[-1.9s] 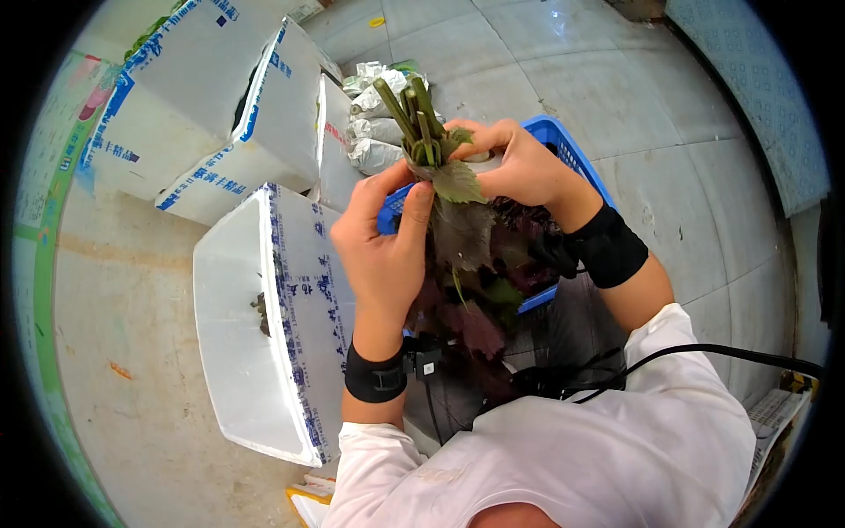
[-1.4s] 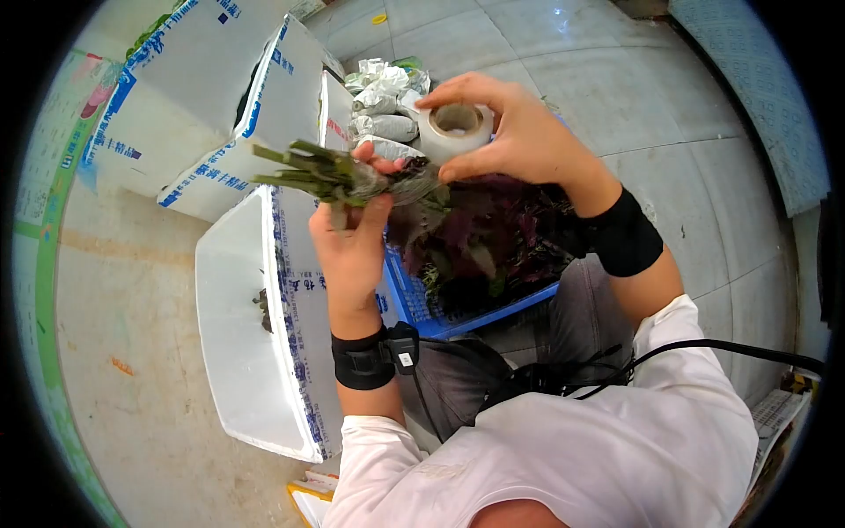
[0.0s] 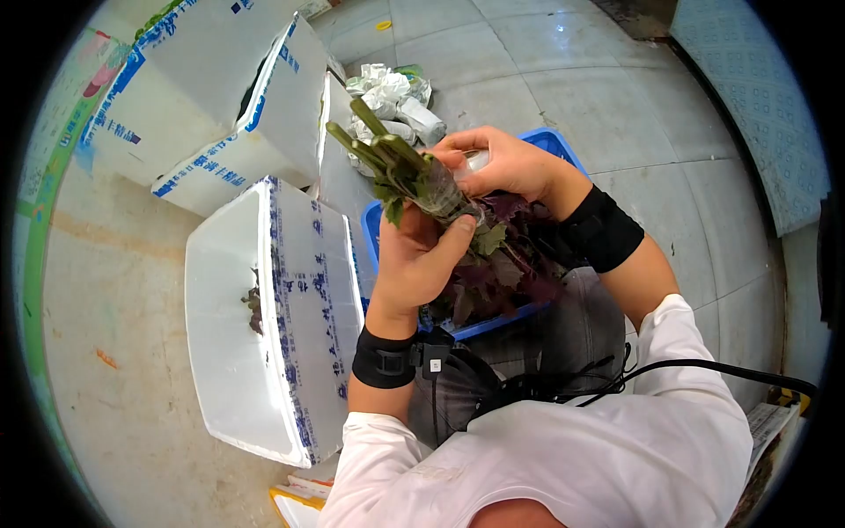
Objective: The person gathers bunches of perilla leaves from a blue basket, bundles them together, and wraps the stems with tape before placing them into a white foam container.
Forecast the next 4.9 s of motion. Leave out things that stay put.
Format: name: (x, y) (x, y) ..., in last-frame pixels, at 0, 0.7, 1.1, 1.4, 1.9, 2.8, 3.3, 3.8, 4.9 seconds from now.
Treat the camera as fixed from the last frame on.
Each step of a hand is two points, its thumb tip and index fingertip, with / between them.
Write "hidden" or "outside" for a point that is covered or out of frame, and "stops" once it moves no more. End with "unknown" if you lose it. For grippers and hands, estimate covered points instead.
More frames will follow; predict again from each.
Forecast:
bunch of purple perilla leaves: (462, 219) (443, 217) (457, 225) (468, 208) (449, 215) (465, 216) (435, 219) (442, 205) (423, 231)
roll of clear tape: (473, 161) (467, 167) (472, 166) (497, 167) (490, 165) (511, 144) (486, 166) (482, 149) (451, 188)
left hand: (473, 218)/(447, 142) (455, 194)/(414, 155) (442, 220)/(417, 164) (468, 205)/(442, 152) (450, 207)/(423, 156) (444, 199)/(431, 163) (448, 226)/(430, 178) (442, 214)/(425, 174) (428, 236)/(424, 198)
right hand: (451, 192)/(426, 160) (447, 186)/(435, 163) (464, 200)/(437, 154) (477, 203)/(444, 162) (463, 196)/(448, 143) (490, 189)/(449, 152) (466, 198)/(446, 142) (466, 192)/(436, 143) (434, 213)/(434, 177)

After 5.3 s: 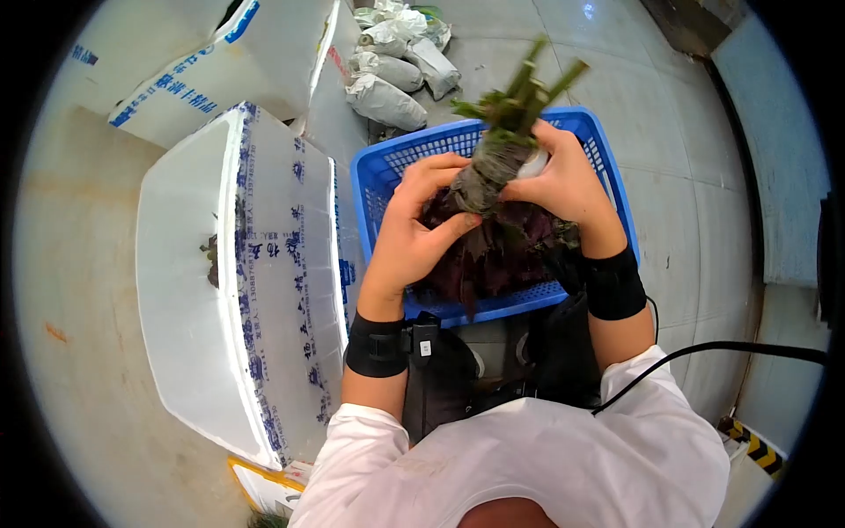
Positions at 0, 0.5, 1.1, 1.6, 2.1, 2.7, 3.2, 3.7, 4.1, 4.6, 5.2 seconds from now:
bunch of purple perilla leaves: (481, 198) (462, 202) (468, 192) (453, 196) (467, 210) (471, 190) (447, 198) (453, 206) (457, 215) (490, 196) (441, 181)
roll of clear tape: (531, 161) (512, 159) (526, 165) (494, 151) (501, 158) (512, 153) (504, 153) (509, 152) (491, 167) (511, 169) (506, 154)
left hand: (476, 217)/(466, 178) (452, 213)/(444, 163) (466, 209)/(451, 158) (484, 214)/(434, 162) (480, 231)/(455, 160) (472, 199)/(456, 163) (450, 193)/(443, 150) (454, 212)/(459, 174) (459, 233)/(459, 177) (455, 171)/(450, 167) (447, 180)/(439, 152)
right hand: (489, 189)/(488, 136) (477, 188)/(480, 131) (490, 184)/(483, 138) (476, 178)/(477, 129) (488, 189)/(473, 141) (489, 193)/(477, 139) (487, 195)/(481, 129) (503, 188)/(514, 146) (485, 208)/(482, 161) (478, 195)/(463, 138) (474, 187)/(470, 126)

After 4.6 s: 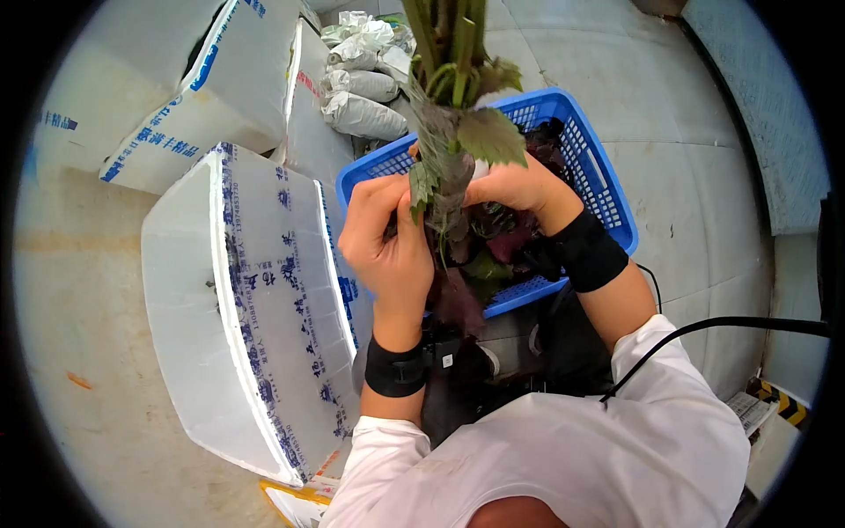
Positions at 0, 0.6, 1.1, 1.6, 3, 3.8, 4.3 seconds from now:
bunch of purple perilla leaves: (452, 198) (405, 191) (435, 210) (456, 178) (436, 183) (446, 188) (434, 191)
roll of clear tape: (478, 166) (462, 153) (473, 149) (501, 142) (484, 146) (477, 152) (482, 131)
left hand: (411, 179)/(408, 177) (411, 188)/(399, 163) (441, 214)/(434, 167) (453, 193)/(434, 141) (448, 197)/(422, 160) (465, 199)/(423, 149) (449, 208)/(411, 148)
right hand: (447, 198)/(427, 143) (435, 191)/(422, 132) (468, 195)/(444, 133) (470, 188)/(454, 130) (472, 190)/(456, 127) (451, 185)/(441, 129) (471, 177)/(452, 120)

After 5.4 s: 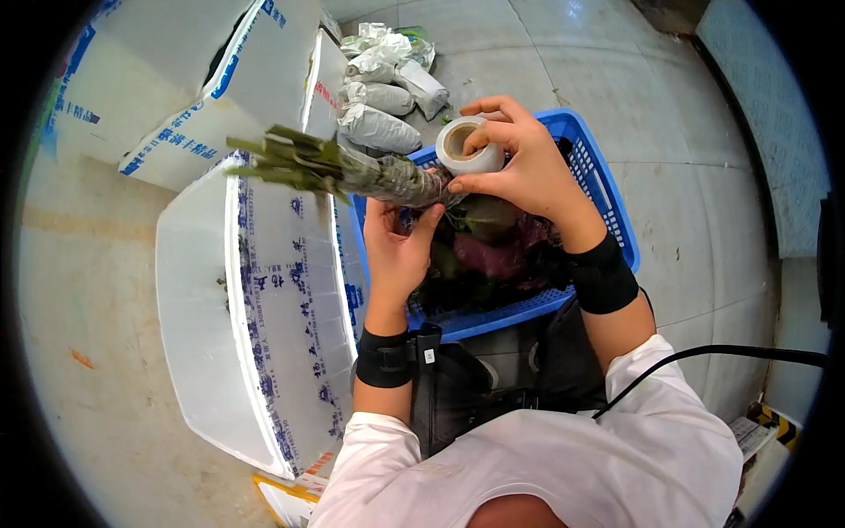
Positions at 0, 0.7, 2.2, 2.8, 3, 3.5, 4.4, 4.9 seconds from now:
bunch of purple perilla leaves: (433, 195) (435, 205) (354, 221) (362, 214) (369, 215) (362, 212) (187, 217) (89, 348)
roll of clear tape: (470, 148) (467, 162) (519, 200) (564, 236) stops
left hand: (441, 203)/(415, 166) (448, 208)/(429, 173) (354, 192)/(335, 182) (324, 198)/(342, 183) (307, 210)/(344, 182) (364, 199)/(354, 170) (260, 297)/(216, 281) (214, 377)/(165, 376)
right hand: (458, 181)/(476, 151) (464, 188)/(480, 162) (509, 210)/(515, 182) (432, 158)/(424, 142) (391, 200)/(380, 186) (379, 220)/(359, 193) (153, 131)/(141, 25) unknown

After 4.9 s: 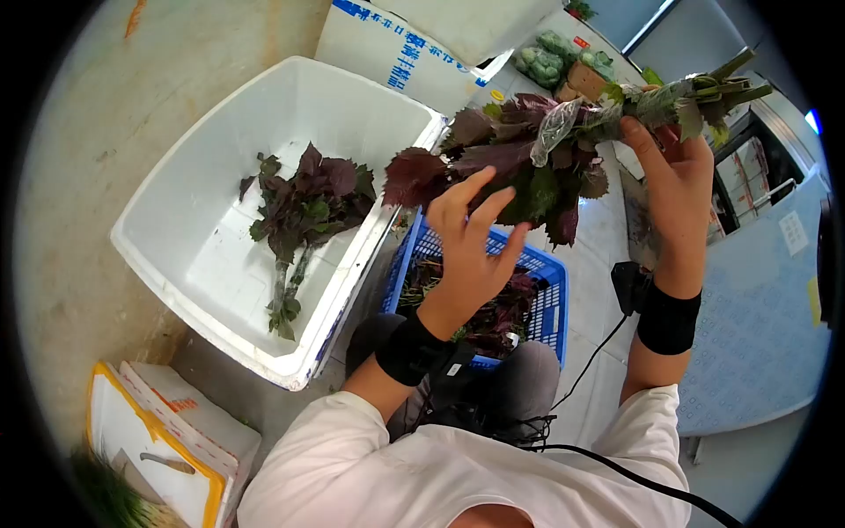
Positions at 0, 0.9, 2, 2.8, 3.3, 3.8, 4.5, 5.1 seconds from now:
bunch of purple perilla leaves: (574, 132) (645, 240) (631, 235) (604, 244) (609, 233) (607, 233) (608, 244) (606, 268)
left hand: (519, 225)/(502, 184) (607, 223)/(614, 201) (634, 272)/(634, 268) (609, 239)/(612, 230) (612, 230)/(617, 223) (601, 228)/(615, 216) (627, 244)/(622, 203) (623, 254)/(622, 234)
right hand: (628, 119)/(636, 93) (675, 248)/(682, 216) (656, 230)/(669, 215) (630, 247)/(647, 200) (619, 232)/(629, 206) (619, 236)/(631, 217) (623, 234)/(617, 231) (616, 253)/(614, 246)

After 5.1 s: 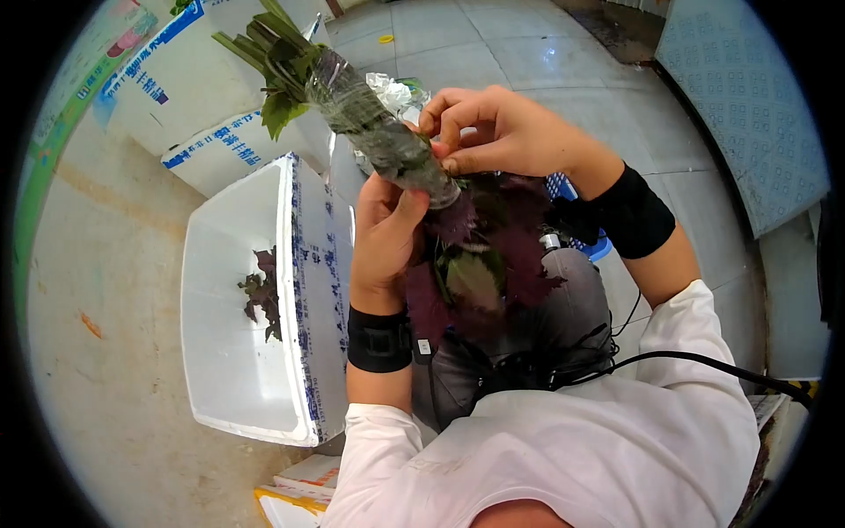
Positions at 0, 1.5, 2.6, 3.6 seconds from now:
bunch of purple perilla leaves: (436, 191) (436, 149) (422, 140) (359, 101)
left hand: (414, 171)/(418, 132) (430, 146)/(427, 117) (405, 158)/(400, 141) (446, 276)/(451, 255)
right hand: (445, 152)/(438, 147) (486, 145)/(459, 105) (423, 119)/(406, 88) (374, 73)/(357, 33)

